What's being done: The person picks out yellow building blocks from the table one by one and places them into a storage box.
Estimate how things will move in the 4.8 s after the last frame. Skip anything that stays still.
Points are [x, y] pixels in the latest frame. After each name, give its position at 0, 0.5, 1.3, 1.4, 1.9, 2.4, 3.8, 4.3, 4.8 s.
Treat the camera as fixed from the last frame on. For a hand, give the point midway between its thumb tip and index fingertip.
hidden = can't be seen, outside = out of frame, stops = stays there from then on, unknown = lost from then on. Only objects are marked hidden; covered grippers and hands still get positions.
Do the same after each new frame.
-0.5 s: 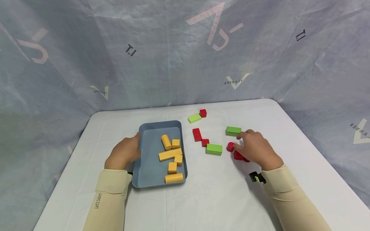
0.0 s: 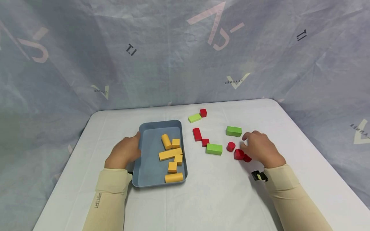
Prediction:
yellow rectangular block: hidden hidden hidden [251, 142] [247, 139] [241, 136] [214, 138] [205, 139] [194, 142]
right hand: [244, 143] [248, 144] [252, 144] [251, 144] [247, 141] [241, 137] [213, 138] [205, 140] [192, 144]

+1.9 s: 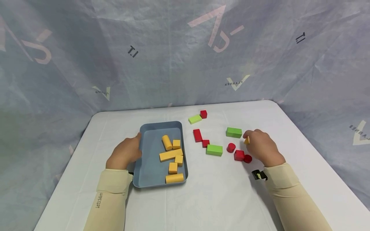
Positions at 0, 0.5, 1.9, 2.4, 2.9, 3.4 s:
yellow rectangular block: [247, 140] [241, 137] [214, 138] [205, 139] [195, 142] [186, 145]
right hand: [247, 141] [241, 137] [213, 139] [205, 141] [193, 145] [185, 147]

